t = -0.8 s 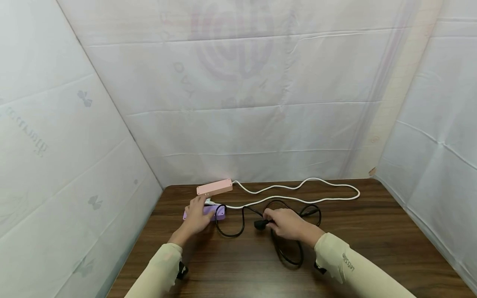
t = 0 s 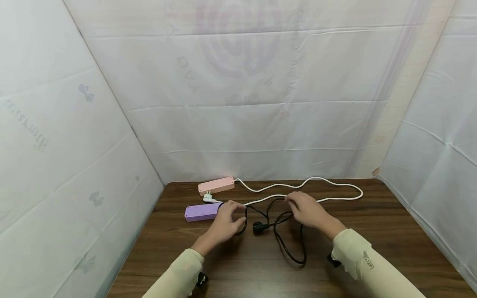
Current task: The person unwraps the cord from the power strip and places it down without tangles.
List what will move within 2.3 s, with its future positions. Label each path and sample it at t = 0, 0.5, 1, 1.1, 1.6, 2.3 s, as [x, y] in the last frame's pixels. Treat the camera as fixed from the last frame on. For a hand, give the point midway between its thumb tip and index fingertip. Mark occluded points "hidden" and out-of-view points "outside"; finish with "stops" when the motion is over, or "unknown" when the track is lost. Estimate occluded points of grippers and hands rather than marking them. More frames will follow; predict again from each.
left hand: [240, 214] [262, 230] [252, 239] [248, 241] [235, 244] [202, 237]
right hand: [281, 204] [285, 207] [292, 214] [295, 215] [302, 214] [321, 220]

